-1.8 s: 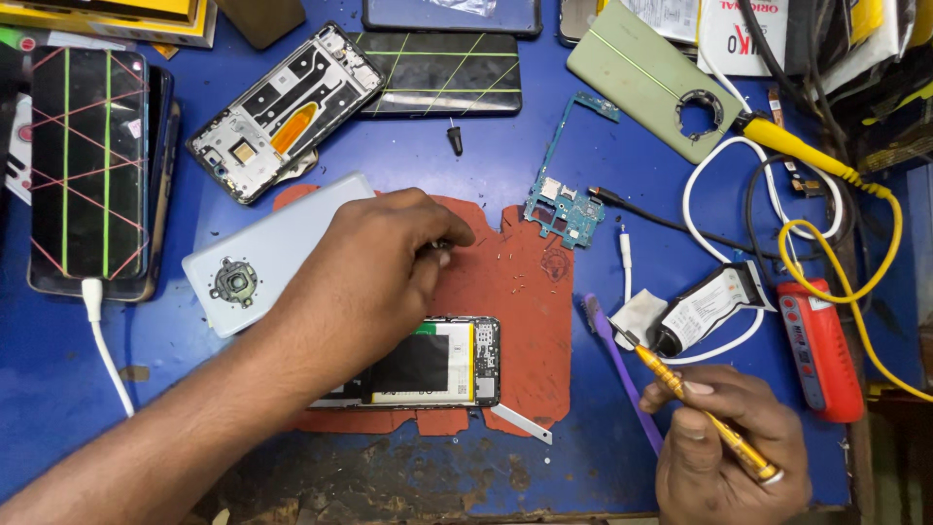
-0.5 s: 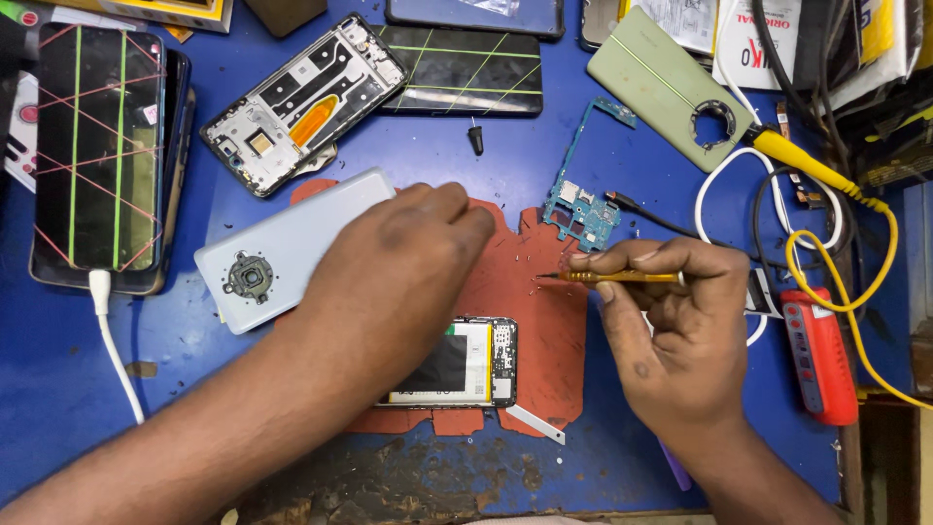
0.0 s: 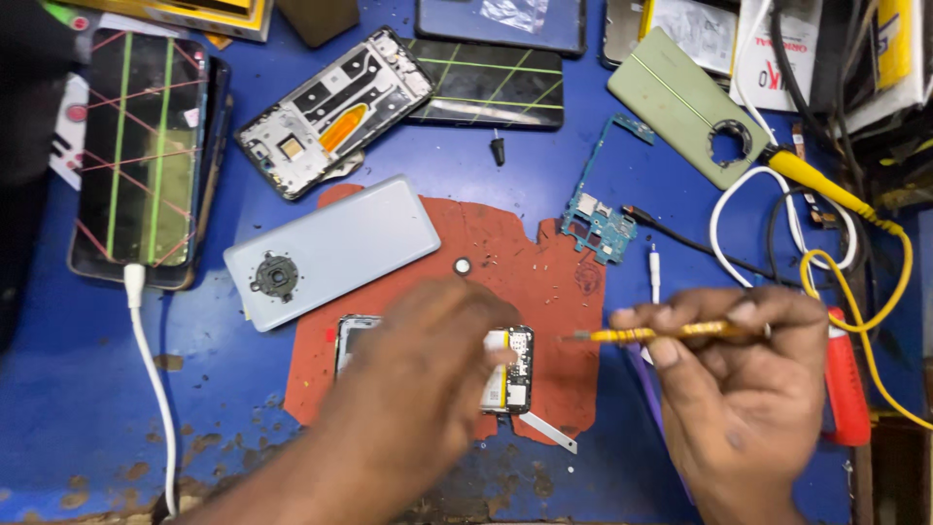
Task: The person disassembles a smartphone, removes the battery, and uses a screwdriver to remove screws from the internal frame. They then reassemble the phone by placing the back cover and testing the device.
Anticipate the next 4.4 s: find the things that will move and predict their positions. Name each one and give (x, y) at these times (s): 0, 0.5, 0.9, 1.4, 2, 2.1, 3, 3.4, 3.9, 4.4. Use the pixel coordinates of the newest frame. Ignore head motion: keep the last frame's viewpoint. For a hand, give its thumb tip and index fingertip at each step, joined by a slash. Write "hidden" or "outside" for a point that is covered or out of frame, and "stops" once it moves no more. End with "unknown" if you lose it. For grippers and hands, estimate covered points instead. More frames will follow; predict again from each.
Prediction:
gold precision screwdriver: (668, 332) (637, 410) (636, 420) (613, 435) (605, 440) (598, 445) (558, 423) (576, 417) (538, 414) (528, 410)
left hand: (495, 360)/(506, 325) (527, 422)/(524, 409) (523, 417)/(514, 404) (514, 418)/(510, 406) (483, 437)/(494, 381) (465, 432)/(480, 383) (460, 432)/(471, 390) (469, 422)/(473, 374) (478, 424)/(475, 384) (471, 428)/(477, 400)
right hand: (659, 347)/(727, 329) (639, 419)/(707, 410) (637, 420)/(709, 418) (613, 443)/(661, 425) (599, 451)/(637, 441) (585, 451)/(617, 450) (565, 441)/(573, 425) (546, 422)/(565, 395) (547, 446)/(546, 408) (545, 443)/(556, 411)

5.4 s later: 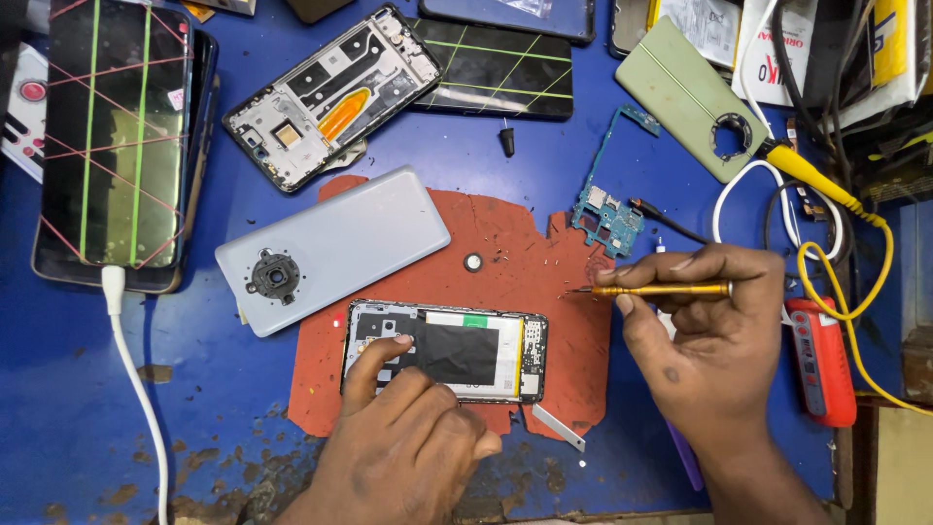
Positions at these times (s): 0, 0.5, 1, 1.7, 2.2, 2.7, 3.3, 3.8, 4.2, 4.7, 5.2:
gold precision screwdriver: (656, 289) (661, 294) (685, 313) (604, 422) (603, 426) (591, 437) (650, 394) (601, 389) (565, 374) stops
left hand: (495, 440)/(451, 450) (499, 441)/(460, 431) (469, 419)/(485, 393) (505, 429)/(488, 417) (503, 426)/(487, 416) (499, 432)/(487, 416) (493, 429)/(494, 385) (483, 423)/(486, 383) stops
right hand: (629, 302)/(690, 270) (635, 303)/(698, 276) (647, 326)/(716, 300) (580, 430)/(650, 412) (581, 433)/(646, 420) (567, 435)/(631, 426) (624, 399)/(700, 386) (586, 396)/(632, 390) (580, 402)/(586, 383) (579, 400)/(583, 379) (571, 398)/(584, 372)

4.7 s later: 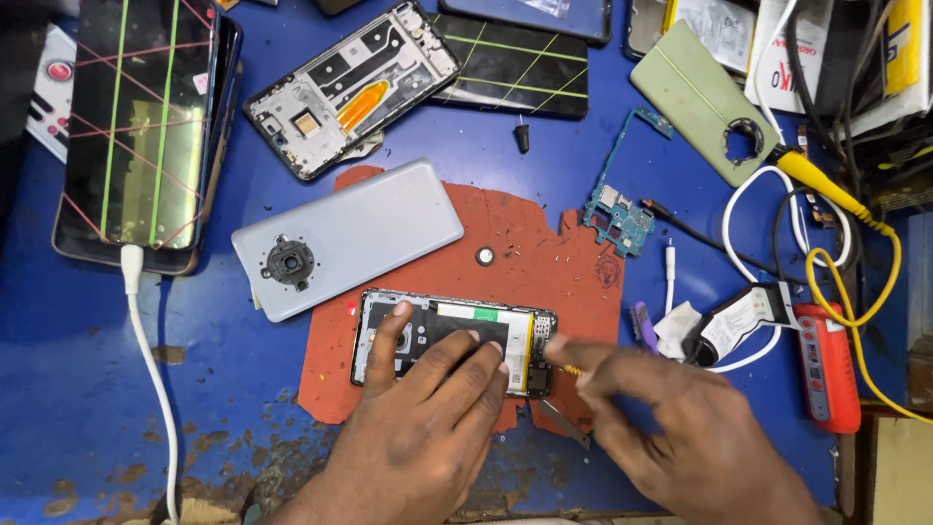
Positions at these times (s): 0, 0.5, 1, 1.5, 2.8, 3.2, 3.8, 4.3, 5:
gold precision screwdriver: (573, 370) (574, 376) (575, 207) (623, 353) (659, 367) (617, 363) (590, 357) (581, 353) (652, 351)
left hand: (487, 418)/(494, 378) (487, 418)/(493, 380) (484, 421)/(495, 379) (495, 414)/(491, 371) (506, 423)/(505, 365) (488, 413)/(489, 378) stops
right hand: (586, 396)/(591, 375) (579, 394)/(593, 368) (556, 223)/(597, 183) (598, 370)/(661, 330) (620, 373)/(694, 354) (602, 370)/(649, 356) (584, 370)/(615, 355) (586, 371)/(595, 345) (621, 359)/(648, 327)

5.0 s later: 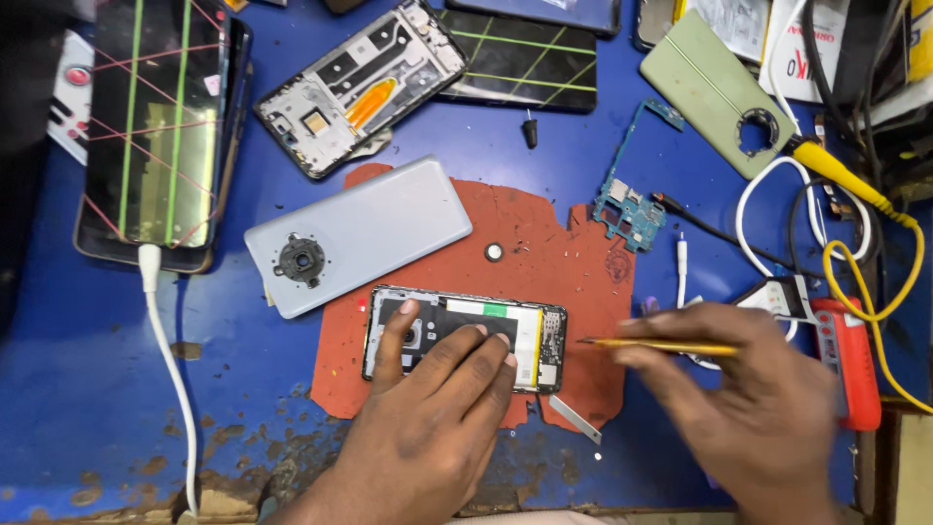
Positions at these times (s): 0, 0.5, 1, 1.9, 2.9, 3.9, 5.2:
gold precision screwdriver: (663, 346) (634, 358) (644, 374) (629, 347) hidden hidden hidden
green phone back cover with grey inside and camera lens: (359, 236) (361, 236) (363, 241) (574, 425) (475, 338) (479, 334) (474, 338)
left hand: (494, 412)/(501, 369) (349, 340)/(318, 257) (308, 318)/(256, 188) (477, 496)/(516, 425) (330, 381)/(341, 348) (337, 402)/(363, 364) (362, 401)/(386, 351)
right hand: (632, 354)/(659, 321) (637, 374)/(648, 355) (617, 359)/(634, 335) (699, 387)/(590, 407) (523, 406)/(477, 359) (521, 405)/(476, 359) (515, 402)/(492, 358)

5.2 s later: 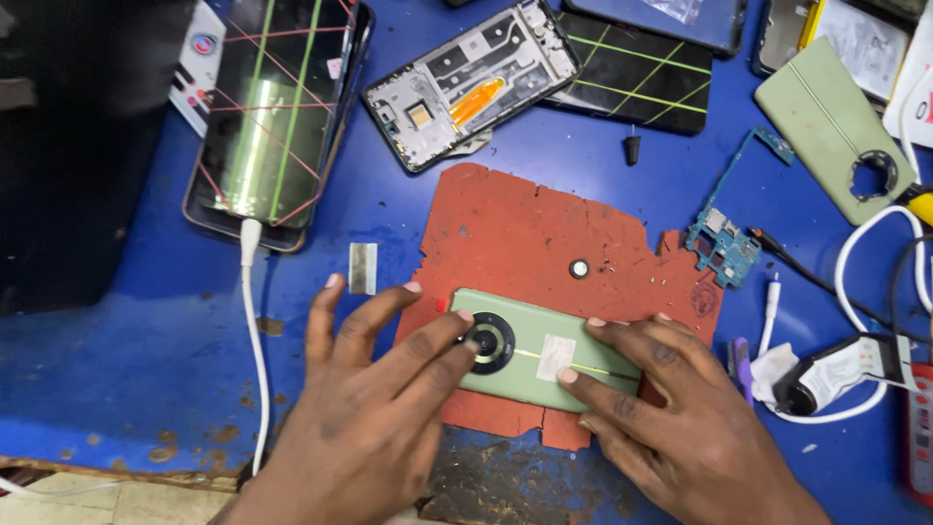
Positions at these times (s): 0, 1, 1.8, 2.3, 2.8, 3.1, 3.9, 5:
left hand: (432, 403)/(463, 356) (445, 390)/(475, 343) (441, 396)/(477, 350) (403, 384)/(447, 330) (404, 404)/(455, 360) (406, 398)/(456, 363) (406, 406)/(456, 360) (392, 410)/(431, 330)
right hand: (582, 426)/(566, 378) (621, 437)/(629, 377) (651, 420)/(639, 386) (644, 422)/(641, 393) (643, 423)/(640, 394) (631, 425)/(637, 394) (619, 438)/(629, 403) (613, 434)/(649, 368)

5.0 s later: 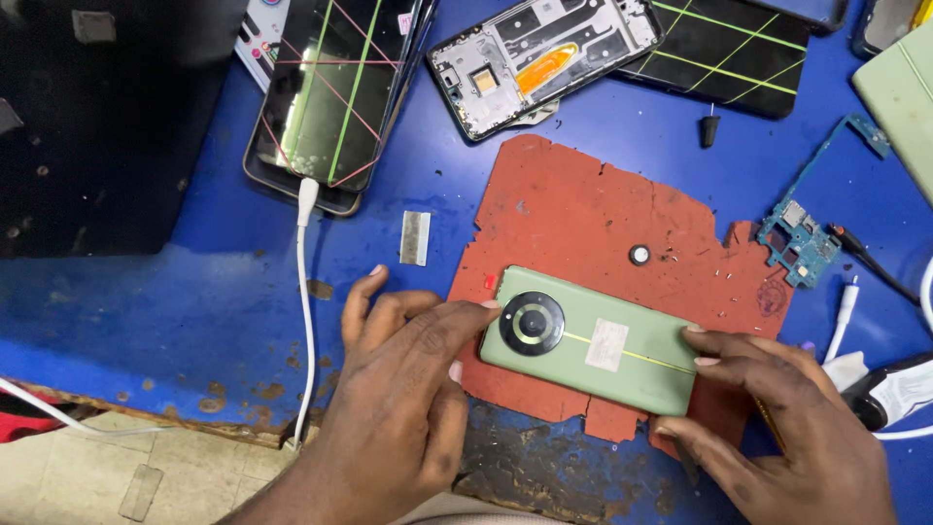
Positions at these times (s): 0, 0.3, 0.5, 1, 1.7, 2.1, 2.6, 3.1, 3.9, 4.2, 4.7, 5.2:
smartphone body with battery: (590, 341) (590, 341) (589, 341) (589, 340) (591, 344) (591, 344) (589, 341) (594, 344) (742, 401) (748, 389) (799, 426) (799, 447)
green phone back cover with grey inside and camera lens: (590, 341) (590, 341) (589, 341) (589, 340) (591, 344) (591, 344) (589, 341) (594, 344) (752, 409) (744, 397) (788, 437) (796, 456)
left hand: (437, 383)/(485, 304) (437, 383)/(485, 304) (439, 383)/(483, 306) (487, 400)/(519, 333) (518, 378)/(544, 325) (516, 384)/(534, 342) (517, 382)/(531, 343) (549, 385)/(548, 343) (726, 416)/(712, 385) (726, 409)/(742, 373) (789, 451)/(809, 413) (797, 473)/(802, 433)
right hand: (658, 429)/(705, 365) (660, 428)/(712, 354) (660, 428)/(717, 350) (658, 429)/(702, 363) (651, 427)/(693, 360) (652, 431)/(665, 376) (649, 435)/(661, 388) (658, 428)/(672, 386) (828, 459)/(843, 374) (806, 421)/(801, 367) (795, 444)/(781, 388) (820, 464)/(782, 407)

